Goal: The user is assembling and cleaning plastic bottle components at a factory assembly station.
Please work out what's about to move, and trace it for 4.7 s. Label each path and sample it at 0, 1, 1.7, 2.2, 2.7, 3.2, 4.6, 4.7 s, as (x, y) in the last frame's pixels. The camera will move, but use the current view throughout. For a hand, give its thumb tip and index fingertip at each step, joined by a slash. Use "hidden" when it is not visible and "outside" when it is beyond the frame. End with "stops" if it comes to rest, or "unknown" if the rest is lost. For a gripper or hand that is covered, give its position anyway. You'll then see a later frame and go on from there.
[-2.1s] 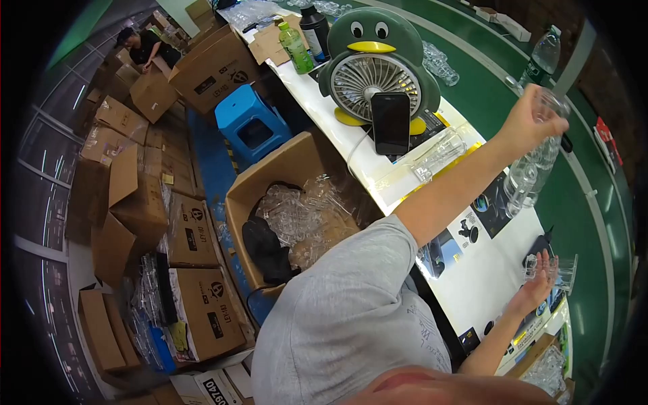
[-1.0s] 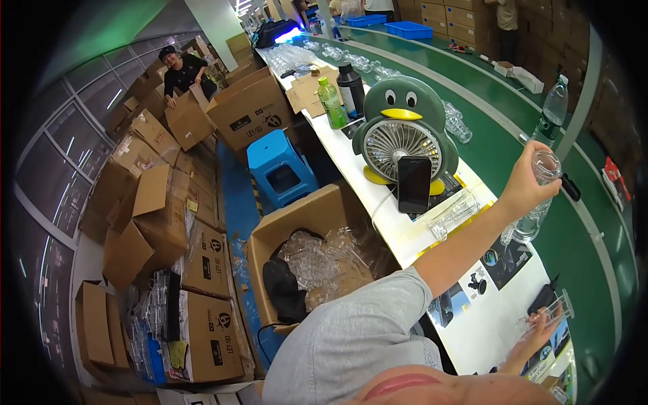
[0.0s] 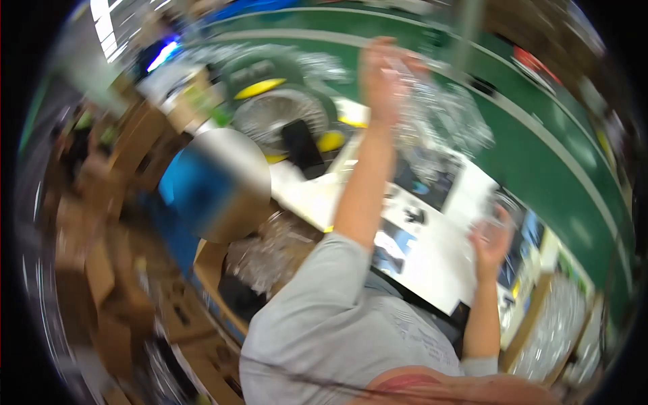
clear plastic robot-shaped bottle body: (430, 113) (469, 158) (514, 193) (523, 200) (519, 213) (519, 207) (535, 257) (539, 266)
left hand: (378, 56)/(390, 42) (477, 93)/(479, 80) (525, 220)/(535, 150) (539, 241)/(545, 167) (529, 257)/(548, 186) (534, 249)/(545, 178) (518, 297)/(563, 236) (515, 301)/(567, 248)
right hand: (473, 232)/(497, 206) (461, 233)/(492, 207) (460, 241)/(482, 216) (467, 250)/(484, 235) (468, 245)/(489, 225) (471, 248)/(490, 235) (483, 244)/(503, 228) (485, 235)/(505, 222)

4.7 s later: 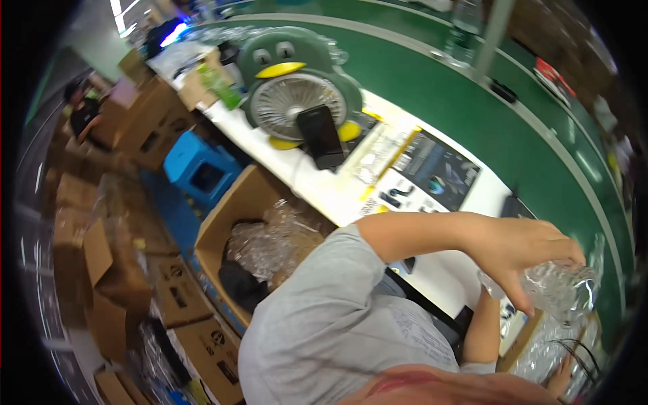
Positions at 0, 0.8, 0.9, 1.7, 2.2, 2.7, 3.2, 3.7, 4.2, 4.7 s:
clear plastic robot-shaped bottle body: (552, 289) (422, 85) (419, 85) (413, 77) stops
clear plastic flanged neck piece: (378, 154) hidden hidden (394, 137) (491, 151) (472, 159) (472, 163) (496, 186) (499, 198) (502, 197)
black glue bottle with nozzle: (514, 209) (514, 209) (514, 209) (514, 209) (514, 209) (509, 219) (543, 221) (536, 246) stops
left hand: (520, 314)/(575, 269) (436, 99)/(449, 93) (434, 100)/(444, 93) (383, 154)/(397, 127) (483, 140)/(491, 131) (469, 136)/(486, 150) (473, 155)/(474, 138) (484, 194)/(487, 170) (484, 201)/(492, 178) (487, 201)/(496, 180)
right hand: (491, 242)/(511, 230) (506, 236)/(518, 228) (505, 236)/(516, 229) (507, 234)/(518, 226) (531, 229)/(527, 210) (516, 218)/(506, 204) (529, 214)/(553, 202) (531, 238)/(534, 222) (525, 239)/(527, 223) (526, 238)/(528, 223)

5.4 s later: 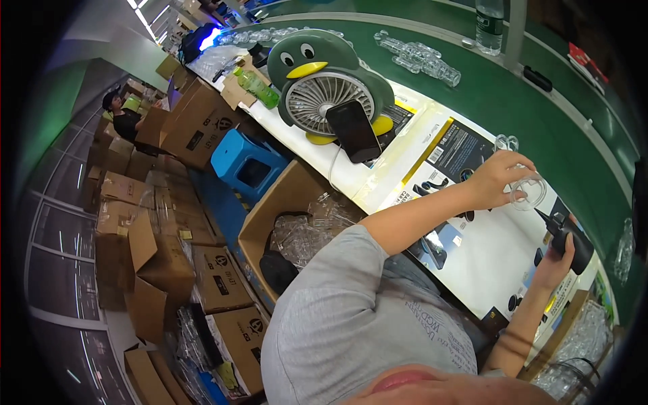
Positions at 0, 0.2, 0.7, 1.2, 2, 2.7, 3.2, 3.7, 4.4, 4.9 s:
clear plastic flanged neck piece: (520, 180) (522, 181) (524, 183) (516, 176) (516, 183) (506, 203) (493, 221) (483, 232) (496, 230) (506, 164)
black glue bottle with nozzle: (570, 243) (572, 242) (573, 241) (564, 240) (571, 241) (571, 241) (569, 243) (563, 242) (566, 242) (544, 206)
left hand: (522, 198)/(534, 180) (522, 198)/(535, 182) (521, 196)/(532, 179) (506, 182)/(521, 163) (508, 181)/(522, 166) (509, 194)/(515, 191) (503, 211)/(506, 214) (495, 225)/(494, 232) (494, 226)/(505, 209) (502, 153)/(503, 135)
right hand: (570, 237)/(571, 219) (573, 237)/(573, 219) (575, 235)/(575, 218) (562, 228)/(564, 214) (568, 233)/(568, 217) (568, 235)/(567, 215) (564, 239)/(564, 218) (557, 240)/(560, 221) (562, 239)/(562, 217) (540, 226)/(553, 197)

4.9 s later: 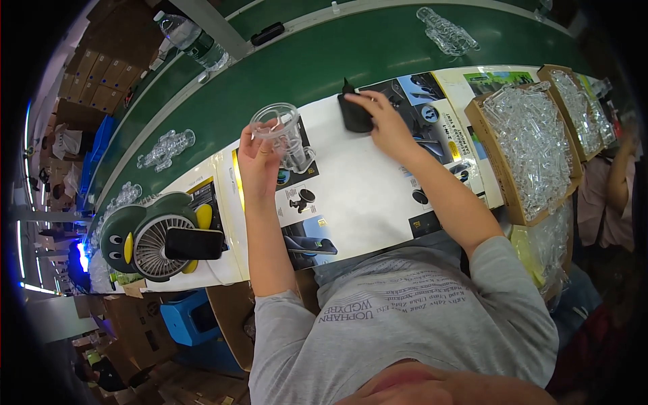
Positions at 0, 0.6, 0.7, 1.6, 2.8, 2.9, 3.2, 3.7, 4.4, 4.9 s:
clear plastic flanged neck piece: (282, 138) (390, 72) (436, 36) (364, 139) (351, 185) (351, 186) (349, 188) (347, 189) (350, 191) (336, 179)
clear plastic robot-shaped bottle body: (449, 33) (449, 33) (449, 33) (315, 108) (266, 160) (267, 161) (264, 162) (262, 164) (261, 172) (263, 173)
left hand: (268, 139)/(259, 124) (302, 149)/(278, 115) (278, 139)/(265, 117) (284, 125)/(297, 110) (213, 152)/(227, 127) (214, 153)/(227, 128) (214, 157)/(225, 130) (209, 160)/(221, 132) (210, 167)/(219, 136) (204, 178)/(214, 138)
right hand: (373, 125)/(351, 98) (368, 75)/(364, 68) (418, 31)/(415, 32) (353, 152)/(343, 126) (333, 182)/(328, 182) (334, 182)/(329, 181) (336, 183)/(327, 178) (335, 188)/(328, 181) (336, 192)/(329, 183) (339, 199)/(327, 168)

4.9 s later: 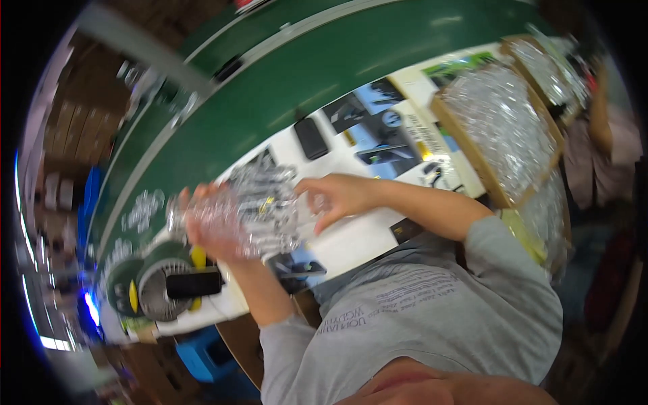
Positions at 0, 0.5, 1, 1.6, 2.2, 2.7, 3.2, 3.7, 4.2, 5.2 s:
clear plastic flanged neck piece: (312, 204) (286, 216) (285, 218) (157, 168) (168, 180) (140, 234) stops
clear plastic robot-shaped bottle body: (241, 213) (232, 239) (241, 251) (204, 129) (207, 146) (185, 164) stops
left hand: (188, 228)/(189, 189) (218, 278)/(191, 238) (261, 302)/(207, 247) (236, 123)/(223, 98) (244, 135)/(218, 109) (270, 335)/(276, 333) (310, 336)/(288, 322) (317, 331)/(304, 320) (313, 330)/(307, 322) (262, 333)/(254, 329)
right hand: (317, 224)/(301, 196) (311, 229)/(298, 205) (311, 227)/(299, 200) (329, 154)/(317, 127) (330, 155)/(315, 136) (329, 151)/(318, 131) (337, 150)/(326, 135) (340, 145)/(331, 129) (339, 146)/(328, 130) (329, 153)/(315, 140)

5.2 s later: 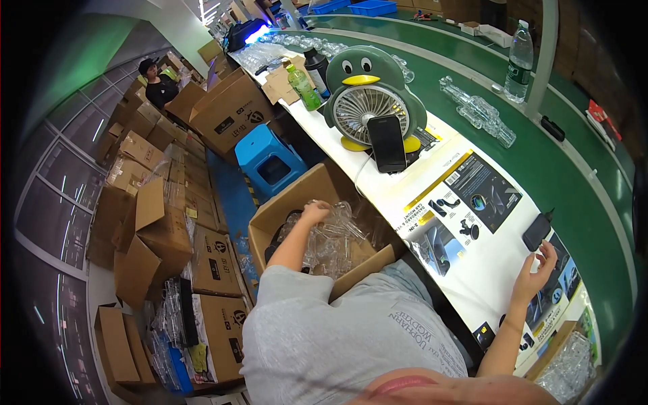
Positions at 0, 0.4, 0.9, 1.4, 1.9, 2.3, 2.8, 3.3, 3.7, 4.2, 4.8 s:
clear plastic tube piece: (329, 212) (301, 187) hidden hidden hidden hidden hidden hidden hidden hidden hidden
clear plastic flanged neck pieces: hidden hidden hidden hidden hidden hidden hidden hidden (360, 253) (321, 234) (464, 190)
left hand: (327, 213)/(328, 204) (293, 191)/(294, 184) (356, 254)/(349, 242) (317, 208)/(312, 209) (324, 197)/(320, 197) (357, 273)/(361, 254) (354, 275)/(360, 257) (360, 268)/(373, 259) (356, 262)/(368, 251) (314, 231)/(323, 204) (444, 206)/(456, 184)

